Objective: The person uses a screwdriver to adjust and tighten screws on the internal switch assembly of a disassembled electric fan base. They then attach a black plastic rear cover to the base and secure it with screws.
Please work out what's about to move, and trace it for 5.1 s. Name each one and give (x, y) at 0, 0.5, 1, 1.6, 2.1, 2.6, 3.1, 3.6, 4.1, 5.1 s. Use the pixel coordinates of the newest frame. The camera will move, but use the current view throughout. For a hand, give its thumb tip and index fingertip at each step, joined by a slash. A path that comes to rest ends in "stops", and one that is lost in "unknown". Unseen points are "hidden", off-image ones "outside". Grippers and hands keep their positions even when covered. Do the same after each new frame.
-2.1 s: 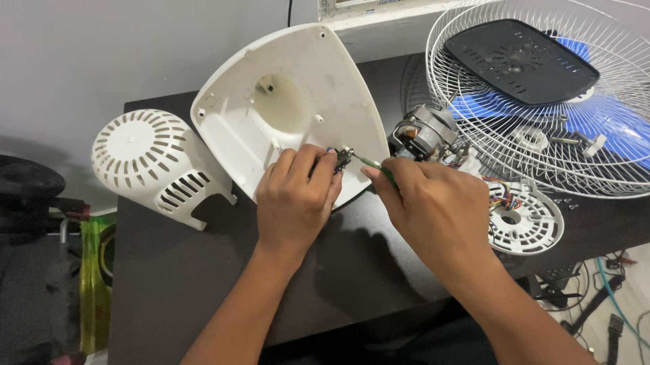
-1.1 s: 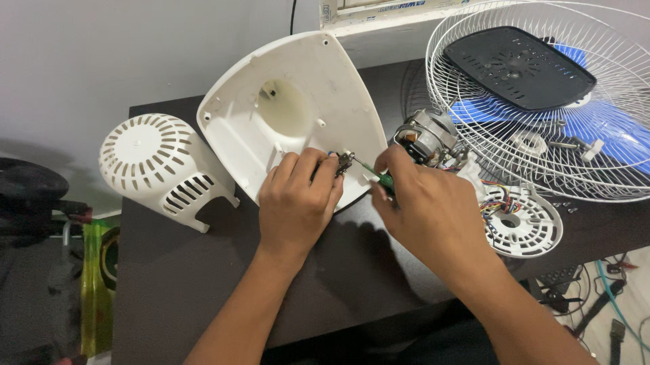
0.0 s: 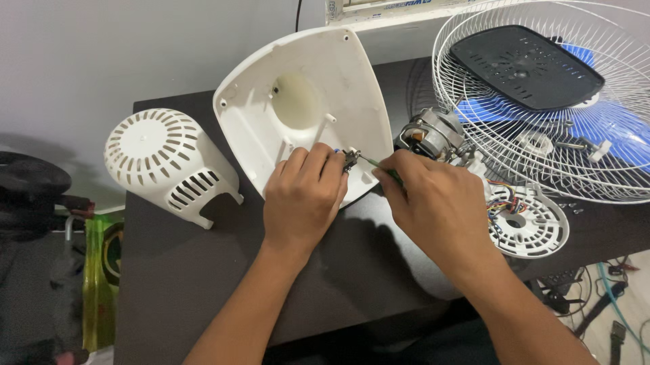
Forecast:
left hand: (342, 177)/(338, 158) (343, 179)/(338, 159) (325, 159)/(320, 136) (309, 151)/(273, 127) (324, 165)/(247, 109) (324, 163)/(254, 112) (324, 163)/(266, 123) stops
right hand: (378, 174)/(391, 174) (382, 166)/(397, 177) (381, 168)/(391, 170) (385, 171)/(395, 159) (393, 176)/(394, 162) (387, 177)/(387, 164) (387, 178)/(387, 166) (382, 181)/(382, 167) (380, 178)/(391, 173) (378, 180)/(383, 167)

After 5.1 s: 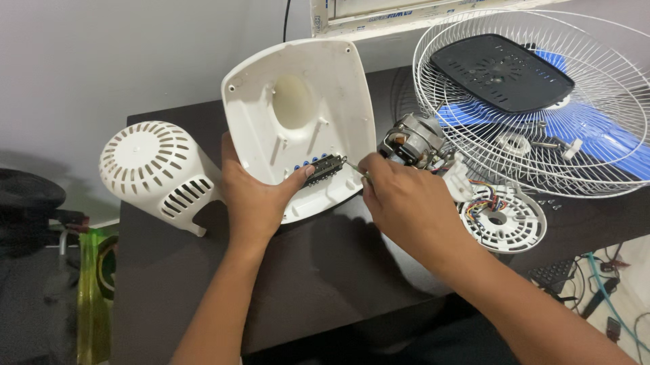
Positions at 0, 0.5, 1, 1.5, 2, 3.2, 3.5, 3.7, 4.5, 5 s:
green-handled screwdriver: (369, 177) (368, 177) (371, 178) (369, 176) (373, 182) (368, 181) (369, 188) (371, 193) (376, 194) (367, 187)
right hand: (363, 183)/(368, 171) (362, 179)/(372, 182) (367, 181)/(374, 173) (362, 179)/(377, 187) (365, 186)/(370, 168) (364, 177)/(353, 189) (357, 188)/(357, 183) (364, 196)/(368, 180) (366, 195)/(366, 179) (364, 190)/(362, 177)

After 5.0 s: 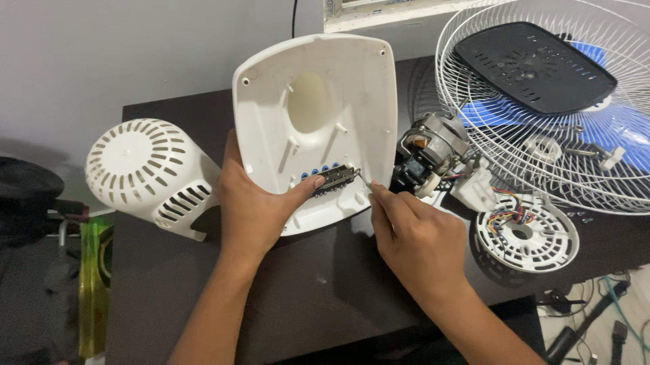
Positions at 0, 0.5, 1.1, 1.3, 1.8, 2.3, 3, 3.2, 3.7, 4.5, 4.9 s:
right hand: (376, 199)/(374, 185) (376, 197)/(376, 187) (386, 200)/(382, 185) (386, 200)/(381, 184) (378, 200)/(380, 186) (380, 190)/(376, 189) (381, 194)/(364, 201) (384, 197)/(372, 196) (384, 201)/(382, 183) (383, 200)/(381, 188) (388, 192)/(372, 197)

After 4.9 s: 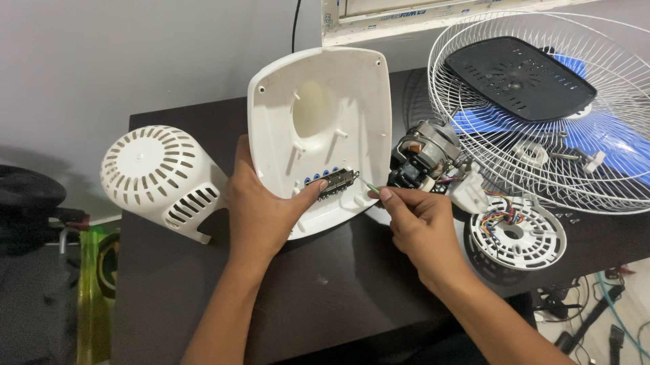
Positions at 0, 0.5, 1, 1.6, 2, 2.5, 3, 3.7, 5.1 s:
white plastic fan base: (320, 140) (317, 138) (316, 140) (315, 137) (314, 137) (314, 140) (311, 143) (302, 147) (305, 149)
green-handled screwdriver: (382, 194) (382, 196) (388, 199) (383, 197) (376, 193) (381, 196) (380, 199) (640, 255) (327, 223)
left hand: (324, 184)/(276, 141) (322, 178)/(274, 144) (320, 179)/(273, 145) (322, 178)/(273, 141) (326, 183)/(272, 131) (326, 184)/(274, 137) (320, 176)/(272, 140) (291, 163)/(256, 136) (270, 185)/(278, 180)
right hand: (386, 192)/(370, 198) (379, 194)/(369, 192) (379, 201)/(380, 186) (379, 201)/(378, 186) (376, 207)/(377, 186) (376, 190)/(367, 188) (381, 197)/(364, 202) (602, 240)/(612, 272) (325, 199)/(310, 183)

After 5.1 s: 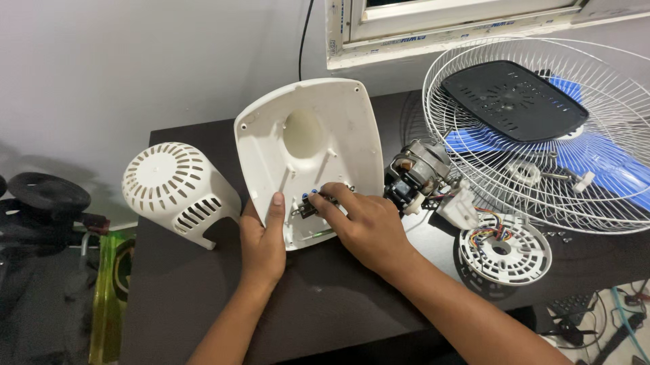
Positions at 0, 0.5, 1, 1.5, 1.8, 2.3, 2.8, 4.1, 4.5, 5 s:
white plastic fan base: (310, 162) (307, 162) (314, 168) (306, 174) (304, 179) (304, 182) (298, 183) (310, 192) stops
green-handled screwdriver: (327, 232) (335, 234) (398, 296) (517, 230) (535, 230) (569, 231) (607, 231) hidden outside (557, 141)
black vented plastic cover: (514, 100) (514, 100) (514, 100) (514, 100) (514, 100) (514, 100) (514, 100) (514, 84) (561, 41) (367, 113)
left hand: (276, 195)/(285, 191) (275, 194)/(281, 191) (267, 194)/(279, 195) (266, 203)/(274, 200) (282, 217)/(277, 206) (286, 217)/(278, 204) (278, 222)/(234, 191) (479, 116)/(496, 73) (466, 90)/(470, 76) (331, 182)/(333, 166)
right hand: (326, 210)/(313, 194) (323, 217)/(318, 195) (383, 261)/(383, 247) (475, 214)/(478, 183) (458, 220)/(461, 191) (462, 226)/(447, 221) (551, 196)/(564, 189) (584, 82)/(594, 72) outside (509, 110)/(510, 78)

